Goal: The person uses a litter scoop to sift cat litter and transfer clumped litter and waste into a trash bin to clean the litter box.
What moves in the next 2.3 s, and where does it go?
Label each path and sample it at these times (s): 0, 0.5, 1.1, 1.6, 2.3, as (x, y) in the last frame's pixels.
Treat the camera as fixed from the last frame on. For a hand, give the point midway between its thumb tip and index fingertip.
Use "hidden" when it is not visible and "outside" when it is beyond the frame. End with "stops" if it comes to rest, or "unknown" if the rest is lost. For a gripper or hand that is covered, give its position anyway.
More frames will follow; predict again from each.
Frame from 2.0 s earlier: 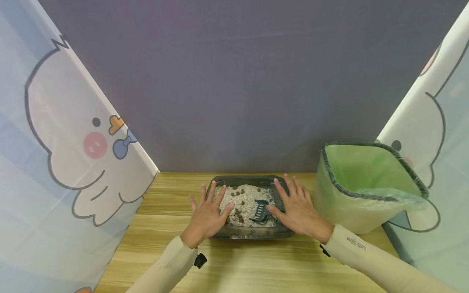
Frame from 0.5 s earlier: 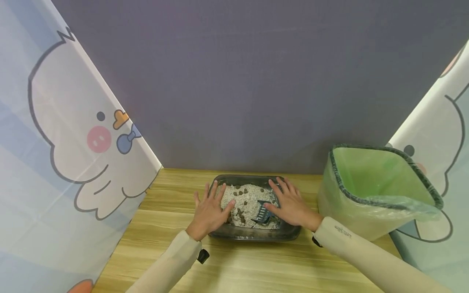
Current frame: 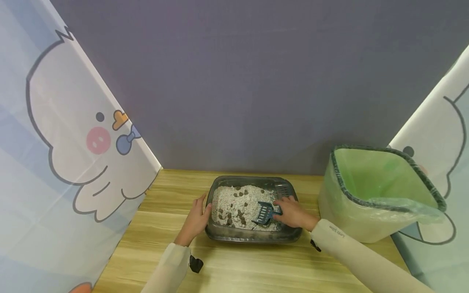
blue slotted litter scoop: (268, 213) (268, 213) (269, 201) (267, 207) (269, 211)
right hand: (274, 215) (275, 222) (276, 205) (277, 210) (287, 217)

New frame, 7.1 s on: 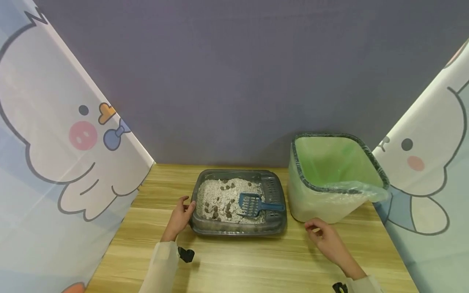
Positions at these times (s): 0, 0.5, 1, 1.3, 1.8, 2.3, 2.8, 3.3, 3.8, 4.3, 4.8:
blue slotted litter scoop: (256, 206) (255, 205) (254, 207) (254, 210) (247, 212) (228, 208) (226, 201) (230, 193) (231, 192) (235, 186) (235, 190)
right hand: (308, 233) (266, 210) (266, 215) (263, 212) (255, 216) (235, 216) (237, 211) (244, 205) (246, 202) (249, 199) (251, 204)

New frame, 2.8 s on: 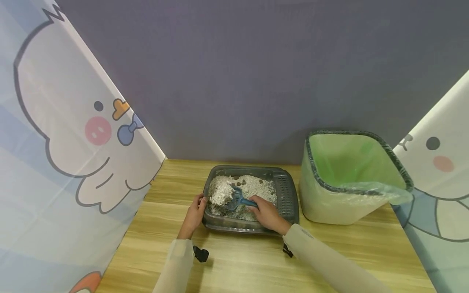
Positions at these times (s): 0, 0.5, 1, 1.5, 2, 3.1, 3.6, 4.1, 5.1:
blue slotted litter scoop: (237, 199) (241, 191) (242, 190) (246, 184) (246, 187) (249, 185) (246, 191) (251, 183) (252, 175)
right hand: (248, 209) (255, 203) (257, 200) (261, 198) (262, 202) (264, 201) (264, 201) (266, 198) (273, 188)

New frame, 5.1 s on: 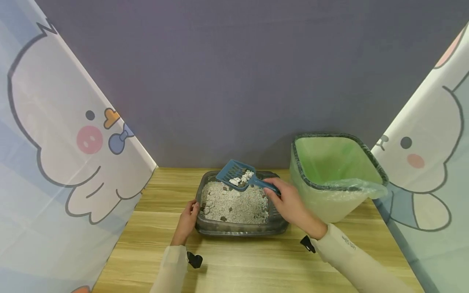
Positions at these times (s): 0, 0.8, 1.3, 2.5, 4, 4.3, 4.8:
blue slotted litter scoop: (243, 177) (325, 142) (344, 154) (292, 160) (242, 190) (239, 189) (226, 189)
right hand: (264, 188) (354, 155) (371, 161) (321, 172) (251, 192) (248, 191) (235, 191)

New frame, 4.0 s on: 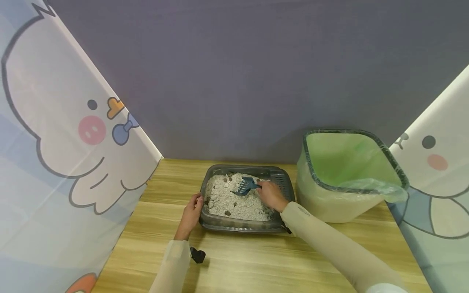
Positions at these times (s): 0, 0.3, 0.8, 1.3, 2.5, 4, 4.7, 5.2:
blue slotted litter scoop: (247, 186) (243, 185) (230, 184) (224, 188) (243, 185) (248, 182) (245, 188) (249, 183)
right hand: (256, 189) (253, 188) (240, 187) (236, 191) (264, 195) (269, 192) stops

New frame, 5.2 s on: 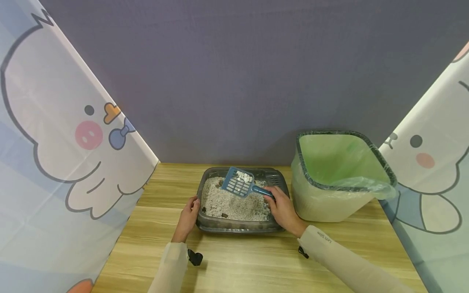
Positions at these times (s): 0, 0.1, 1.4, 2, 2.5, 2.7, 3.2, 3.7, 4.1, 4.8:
blue slotted litter scoop: (245, 184) (245, 183) (301, 138) (356, 147) (358, 148) (359, 147) (331, 139) (252, 181) (252, 207) (227, 210)
right hand: (264, 195) (264, 195) (335, 146) (392, 154) (397, 157) (398, 156) (366, 155) (270, 185) (261, 205) (235, 215)

